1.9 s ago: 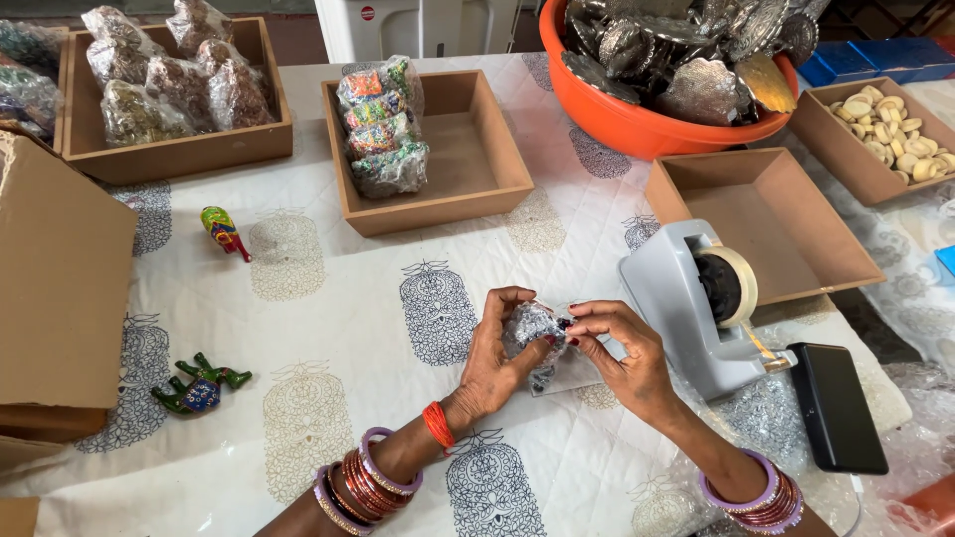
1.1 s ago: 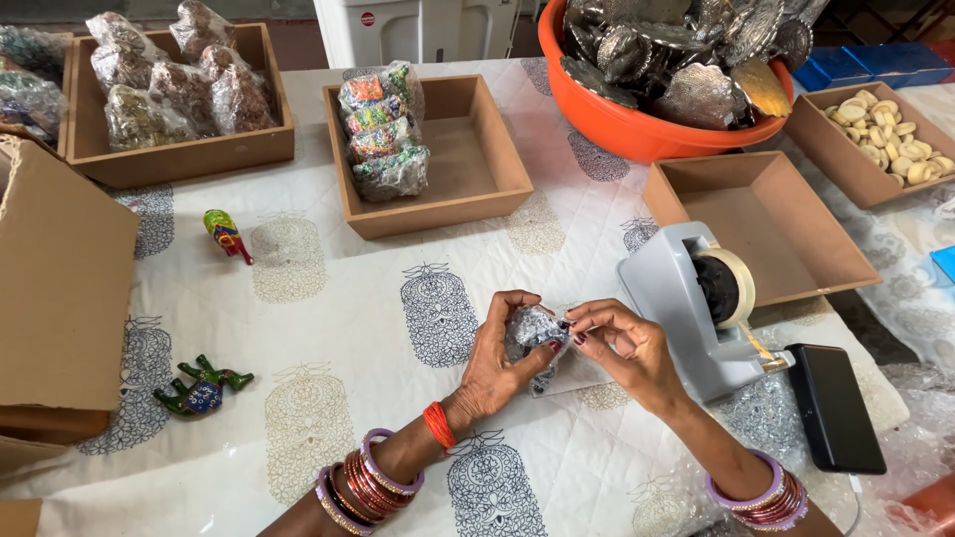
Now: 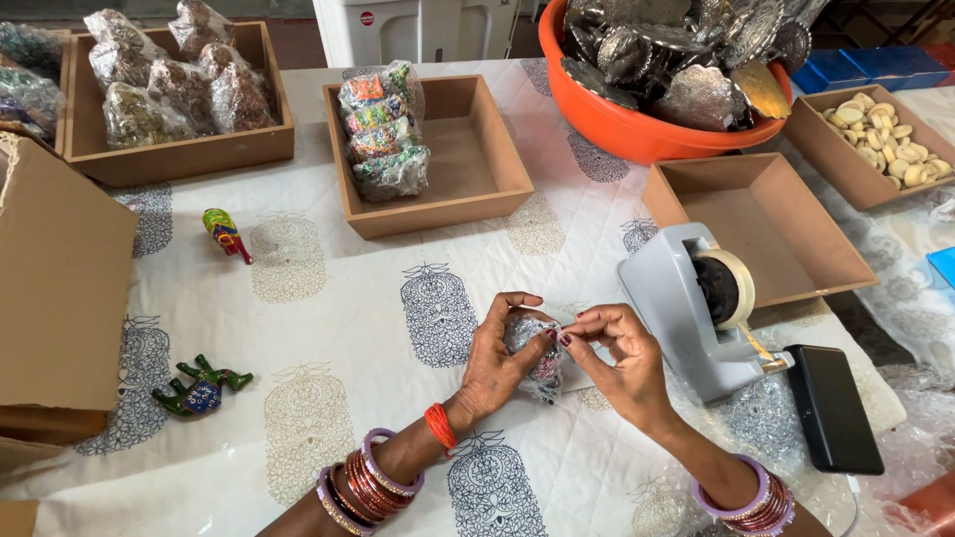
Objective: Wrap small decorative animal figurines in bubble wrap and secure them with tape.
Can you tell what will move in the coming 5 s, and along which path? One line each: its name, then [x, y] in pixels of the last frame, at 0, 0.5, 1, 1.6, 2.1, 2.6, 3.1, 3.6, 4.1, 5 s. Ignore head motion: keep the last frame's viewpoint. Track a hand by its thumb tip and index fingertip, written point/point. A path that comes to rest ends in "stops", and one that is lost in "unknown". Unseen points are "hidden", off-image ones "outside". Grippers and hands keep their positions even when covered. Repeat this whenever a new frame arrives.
bubble-wrapped animal figurine: [536, 351] [538, 355] [541, 359] [544, 360] [543, 360] [546, 363] [551, 365] [549, 368] [549, 368] [561, 380]
left hand: [548, 337]/[538, 302] [531, 341]/[539, 302] [545, 342]/[545, 313] [541, 346]/[544, 318] [537, 343]/[542, 320] [539, 346]/[546, 323] [545, 348]/[551, 326] [545, 351]/[546, 320] [544, 352]/[545, 319] [562, 361]/[547, 316]
right hand: [571, 344]/[579, 322] [573, 353]/[576, 322] [593, 344]/[594, 304] [743, 324]/[738, 304] [770, 349]/[755, 336] [789, 351]/[780, 341] [771, 381]/[754, 385] [767, 377]/[753, 381] [731, 402]/[713, 404] [592, 370]/[580, 363]

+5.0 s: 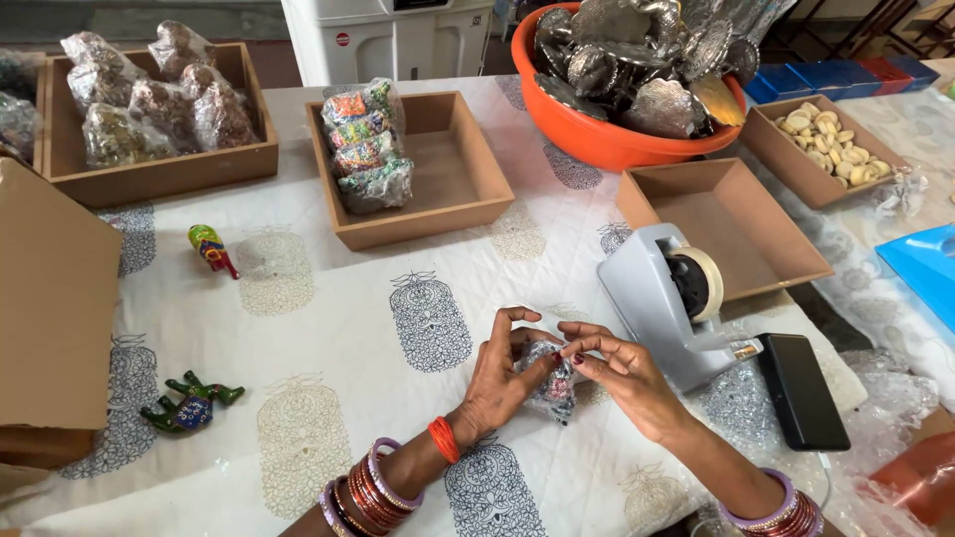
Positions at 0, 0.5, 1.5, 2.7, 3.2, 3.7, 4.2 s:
bubble-wrapped animal figurine: [549, 379] [551, 382] [560, 395] [566, 396] [566, 397] [555, 376] [537, 337]
left hand: [550, 360]/[534, 317] [549, 360]/[531, 316] [560, 374]/[552, 333] [572, 386]/[582, 356] [565, 383]/[552, 365] [555, 367]/[524, 318] [511, 318]/[479, 293]
right hand: [578, 368]/[567, 361] [579, 361]/[567, 356] [574, 360]/[553, 315] [598, 323]/[584, 318] [587, 331]/[573, 330] [580, 339]/[554, 337] [555, 367]/[548, 315]

